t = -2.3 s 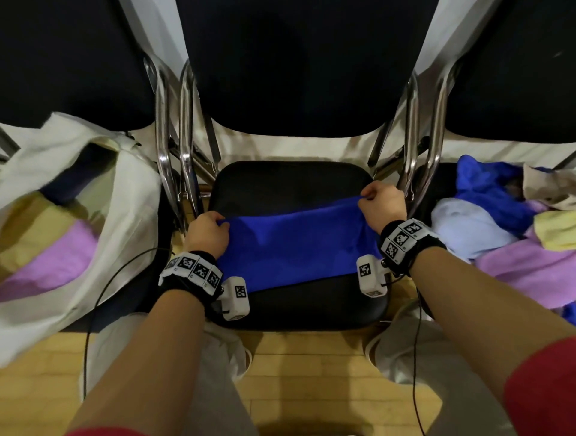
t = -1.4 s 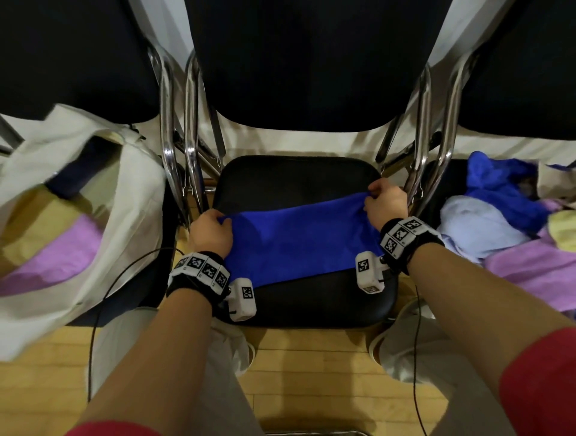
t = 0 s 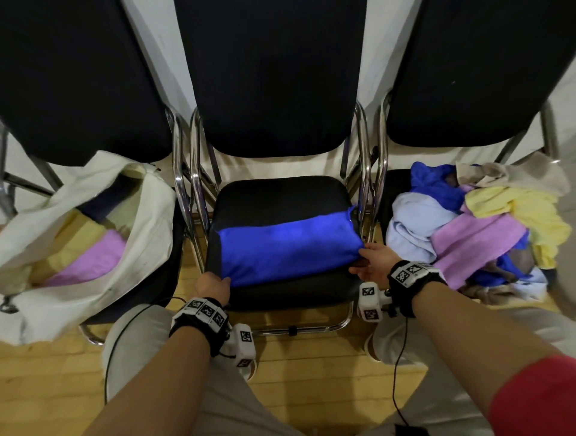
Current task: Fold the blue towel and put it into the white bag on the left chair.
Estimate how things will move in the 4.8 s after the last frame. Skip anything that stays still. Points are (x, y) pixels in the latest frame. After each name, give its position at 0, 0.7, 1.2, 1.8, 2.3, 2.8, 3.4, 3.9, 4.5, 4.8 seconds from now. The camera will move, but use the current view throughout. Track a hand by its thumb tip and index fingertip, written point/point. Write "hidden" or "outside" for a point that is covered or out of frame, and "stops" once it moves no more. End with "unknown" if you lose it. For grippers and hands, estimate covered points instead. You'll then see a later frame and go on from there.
blue towel: (291, 249) (290, 253) (294, 257) (299, 261) (300, 263) (299, 264) (287, 265) (263, 263) (268, 263) (262, 264)
left hand: (228, 280)/(221, 287) (224, 282)/(217, 288) (225, 283)/(217, 288) (226, 283)/(220, 290) (227, 292)/(219, 295) (228, 286)/(224, 285) (245, 260)/(247, 261) (241, 265)/(243, 260) (257, 278)/(258, 250) (236, 278)/(239, 250)
right hand: (360, 251)/(357, 248) (355, 256)/(351, 256) (368, 267)/(371, 262) (378, 277)/(382, 274) (362, 271)/(366, 273) (357, 270)/(363, 267) (332, 248)/(334, 246) (255, 262)/(258, 252) (284, 257)/(281, 254) (279, 266)/(273, 261)

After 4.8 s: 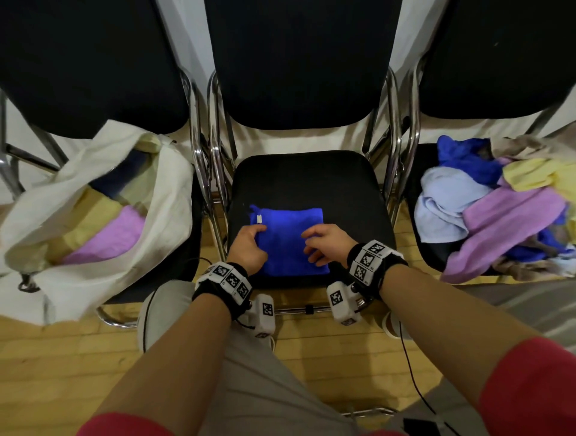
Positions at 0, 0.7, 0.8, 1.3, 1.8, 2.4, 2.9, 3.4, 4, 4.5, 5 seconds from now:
blue towel: (290, 241) (287, 242) (287, 241) (288, 238) (305, 243) (321, 256) (319, 256) (313, 256) (314, 246) (307, 222) (214, 194)
left hand: (263, 255)/(264, 227) (253, 253)/(262, 233) (265, 256)/(279, 246) (286, 275)/(283, 254) (304, 264)/(297, 262) (303, 282)/(300, 280) (289, 259)/(283, 257) (288, 257)/(279, 259) (294, 255)/(280, 227) (306, 228)/(307, 202) (213, 182)/(216, 165)
right hand: (308, 242)/(301, 237) (308, 261)/(297, 252) (309, 272)/(298, 261) (312, 270)/(299, 261) (323, 274)/(316, 252) (351, 261)/(352, 259) (347, 244)/(350, 245) (341, 240)/(348, 234) (324, 229)/(323, 212) (309, 184)/(310, 155) (219, 173)/(208, 133)

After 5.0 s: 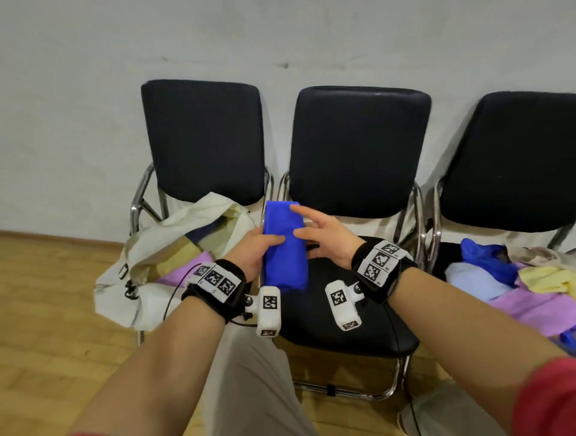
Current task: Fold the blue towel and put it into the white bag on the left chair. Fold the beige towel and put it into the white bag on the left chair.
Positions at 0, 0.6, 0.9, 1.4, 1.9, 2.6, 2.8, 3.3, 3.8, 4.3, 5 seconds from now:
blue towel: (285, 245) (233, 250) (212, 246) (201, 234) (202, 229) (214, 234) stops
white cloth bag: (176, 263) (176, 263) (186, 264) (193, 264) (197, 268) (202, 271) (201, 272) (204, 273) (207, 274) (193, 273) (167, 258)
left hand: (287, 237)/(288, 228) (199, 236)/(199, 223) (189, 218)/(178, 207) (173, 203)/(168, 193) (172, 206)/(168, 199) (175, 208)/(172, 197) (175, 208)/(170, 196) (172, 207)/(167, 199) (175, 208)/(169, 200) (190, 209)/(185, 198) (337, 216)/(337, 201)
right hand: (294, 232)/(290, 208) (235, 245)/(232, 231) (217, 241)/(217, 233) (213, 231)/(210, 230) (206, 226)/(206, 218) (214, 241)/(225, 228) (206, 242)/(221, 226) (226, 232)/(232, 232) (214, 238)/(221, 227) (207, 231)/(210, 223) (349, 222)/(347, 209)

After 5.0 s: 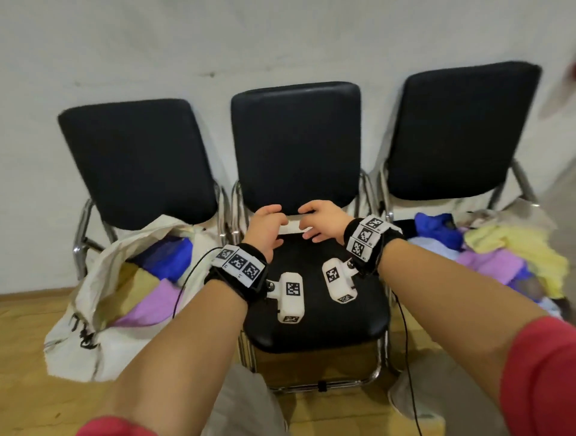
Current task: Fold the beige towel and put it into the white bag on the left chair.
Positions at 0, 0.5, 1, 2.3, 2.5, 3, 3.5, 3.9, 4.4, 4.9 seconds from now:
beige towel: (513, 216) (513, 216) (513, 216) (431, 197) (408, 221) (346, 230) (322, 256) (312, 235) (310, 246) (305, 231)
left hand: (286, 221)/(284, 206) (416, 226)/(414, 212) (449, 234)/(447, 223) (419, 210)/(412, 199) (404, 201)/(387, 180) (345, 199)/(340, 202) (300, 190)/(299, 193) (279, 188)/(277, 193) (259, 212)/(259, 216) (253, 200)/(256, 204)
right hand: (300, 224)/(298, 210) (443, 235)/(435, 225) (487, 236)/(477, 228) (470, 171)/(452, 169) (440, 169)/(427, 170) (365, 185)/(353, 167) (328, 212)/(347, 213) (346, 213)/(342, 209) (360, 199)/(361, 198) (359, 184)/(358, 184)

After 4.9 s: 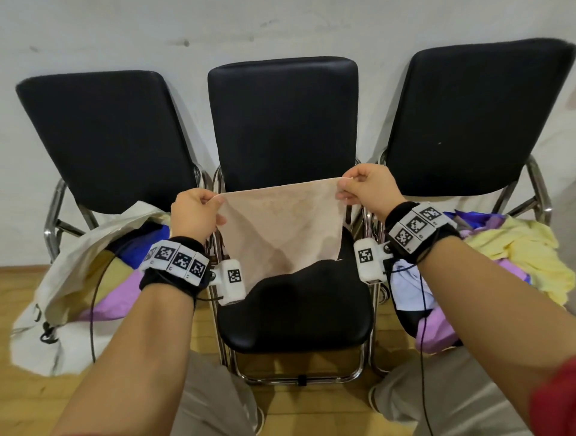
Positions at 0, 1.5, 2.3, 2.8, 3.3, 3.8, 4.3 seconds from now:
beige towel: (281, 229) (297, 302) (294, 288) stops
left hand: (219, 195)/(222, 199) (246, 324)/(245, 323) (245, 270)/(249, 273) (242, 270)/(242, 272) (243, 270)/(240, 272) (244, 301)/(239, 307) (246, 312)/(239, 320)
right hand: (341, 181)/(340, 182) (354, 299)/(352, 298) (341, 258)/(339, 262) (340, 258)/(339, 260) (340, 256)/(343, 260) (342, 288)/(347, 294) (347, 300)/(354, 306)

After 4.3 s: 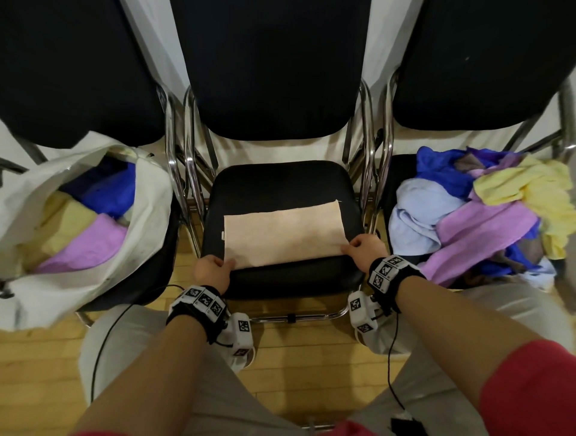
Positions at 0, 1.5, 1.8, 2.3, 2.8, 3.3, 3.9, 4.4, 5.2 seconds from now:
beige towel: (285, 236) (300, 246) (290, 248) (265, 251) (271, 253) (273, 249) (268, 249) stops
left hand: (232, 259)/(225, 268) (249, 251)/(243, 246) (250, 247)/(247, 244) (242, 247)/(244, 244) (253, 253)/(260, 245) (264, 260)/(249, 235) (258, 264)/(243, 238) (252, 268)/(241, 242) (252, 266)/(243, 238)
right hand: (342, 246)/(350, 252) (346, 235)/(353, 234) (333, 233)/(329, 231) (257, 246)/(252, 239) (282, 245)/(280, 231) (291, 283)/(290, 242) (288, 271)/(289, 234) (293, 268)/(289, 240) (287, 265)/(282, 249)

